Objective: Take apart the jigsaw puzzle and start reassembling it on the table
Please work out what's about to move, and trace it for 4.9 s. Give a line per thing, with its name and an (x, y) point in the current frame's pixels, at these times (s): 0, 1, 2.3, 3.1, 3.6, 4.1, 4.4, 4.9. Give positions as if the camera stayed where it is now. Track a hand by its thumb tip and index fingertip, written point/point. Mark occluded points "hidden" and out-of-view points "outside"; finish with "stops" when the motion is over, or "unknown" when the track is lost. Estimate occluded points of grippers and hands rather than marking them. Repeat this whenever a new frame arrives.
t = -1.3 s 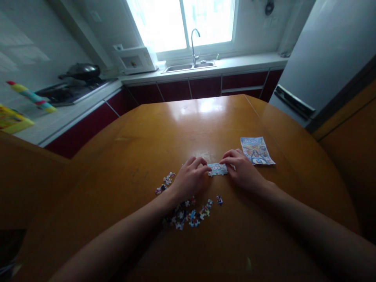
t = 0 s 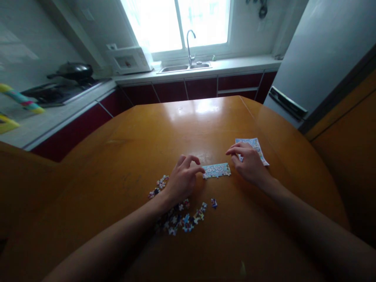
pale blue-green puzzle piece: hidden hidden hidden hidden hidden (213, 180) (208, 185) (208, 179)
left hand: (194, 172)/(205, 175) (180, 163)/(193, 159) (151, 189)/(161, 190) (159, 195)/(165, 191) (165, 189)/(164, 191) (211, 183)/(215, 185) (205, 185)/(207, 184) (205, 181)/(207, 182)
right hand: (233, 155)/(226, 156) (222, 171)/(216, 172) (217, 180)/(211, 182) (219, 177)/(213, 178) (220, 174)/(214, 176) (225, 163)/(219, 166) stops

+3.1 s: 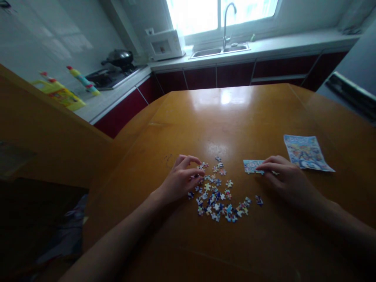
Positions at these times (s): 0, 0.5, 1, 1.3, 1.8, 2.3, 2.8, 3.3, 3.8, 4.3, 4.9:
pale blue-green puzzle piece: hidden hidden (257, 174) (250, 178) (249, 172) (249, 172) (249, 171) (247, 170) (249, 170) (248, 170) (247, 173)
left hand: (200, 178)/(206, 176) (206, 174)/(206, 175) (257, 177)/(260, 179) (249, 178)/(250, 177) (247, 174)/(250, 175) (247, 175)/(249, 177) (238, 169)/(249, 170) (235, 170)/(250, 172) (234, 168)/(250, 169) (240, 167)/(250, 168) (236, 167)/(247, 169)
right hand: (265, 172)/(257, 172) (268, 169)/(260, 170) (276, 159)/(268, 161) (276, 158)/(268, 160) (276, 158)/(268, 160) (275, 159)/(267, 161) (268, 165)/(261, 167) (259, 173)/(250, 175) (279, 156)/(268, 157) (264, 170)/(258, 168) (278, 160)/(265, 158)

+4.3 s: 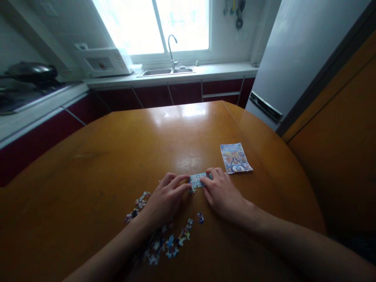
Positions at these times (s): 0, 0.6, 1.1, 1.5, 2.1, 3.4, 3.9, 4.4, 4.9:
pale yellow puzzle piece: (148, 225) (148, 225) (148, 225) (148, 225) (149, 225) (199, 192) stops
left hand: (183, 191)/(193, 188) (179, 191)/(190, 190) (152, 179)/(164, 177) (133, 211)/(138, 208) (146, 226)/(146, 227) (196, 195)/(196, 193) (194, 196)/(197, 195) (177, 190)/(187, 190) (182, 192)/(190, 195)
right hand: (205, 187)/(201, 185) (214, 174)/(204, 174) (217, 166)/(211, 168) (214, 168)/(210, 170) (214, 168)/(210, 170) (208, 177)/(202, 180) (208, 176)/(203, 180) (212, 173)/(205, 176) (215, 171)/(211, 174)

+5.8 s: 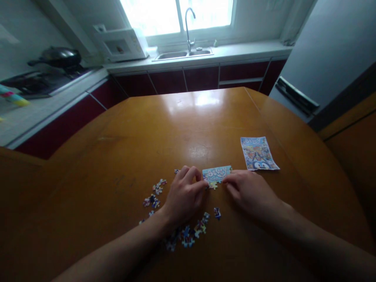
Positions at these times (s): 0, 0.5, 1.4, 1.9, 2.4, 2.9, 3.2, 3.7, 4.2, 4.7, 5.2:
left hand: (203, 185)/(208, 189) (206, 194)/(212, 191) (203, 186)/(206, 186) (205, 187)/(212, 184) (206, 188)/(215, 186) (199, 180)/(209, 180) (198, 181)/(208, 182) (191, 179)/(199, 179) (141, 193)/(147, 190) (138, 193)/(141, 188) (152, 200)/(155, 199)
right hand: (229, 184)/(224, 189) (225, 191)/(217, 197) (228, 181)/(224, 186) (225, 181)/(218, 185) (228, 175)/(222, 177) (234, 166)/(226, 168) (238, 160)/(231, 161) (222, 180)/(215, 183) (232, 167)/(224, 169) (235, 164)/(228, 164) (236, 165)/(229, 166)

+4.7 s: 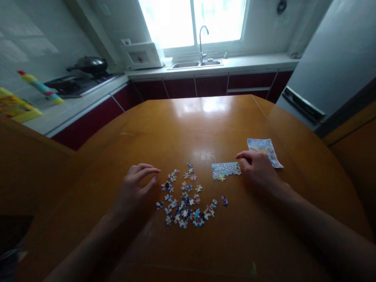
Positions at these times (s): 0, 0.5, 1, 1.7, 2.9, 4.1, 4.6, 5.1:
pink puzzle piece: (197, 199) (197, 199) (197, 199) (200, 190) (227, 177) stops
left hand: (157, 177)/(159, 174) (167, 185)/(170, 184) (169, 185)/(170, 184) (199, 193)/(199, 196) (213, 177)/(224, 179) (218, 180)/(228, 178) (215, 179)/(229, 178) (215, 178)/(229, 177)
right hand: (242, 159)/(235, 160) (242, 161)/(236, 162) (242, 161)/(236, 162) (243, 158)/(236, 159) (233, 176)/(230, 179) (235, 178)/(228, 182) (240, 171)/(230, 174) (243, 163)/(234, 164)

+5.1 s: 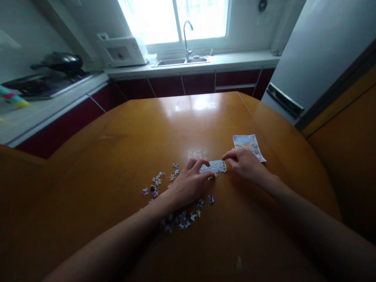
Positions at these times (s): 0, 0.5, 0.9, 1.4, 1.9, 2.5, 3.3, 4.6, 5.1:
left hand: (201, 178)/(215, 176) (170, 159)/(178, 154) (153, 195)/(158, 191) (167, 229)/(176, 225) (147, 189)/(153, 186) (144, 187)/(153, 184) (152, 195)/(154, 192) (149, 194)/(143, 198) (144, 186)/(144, 190)

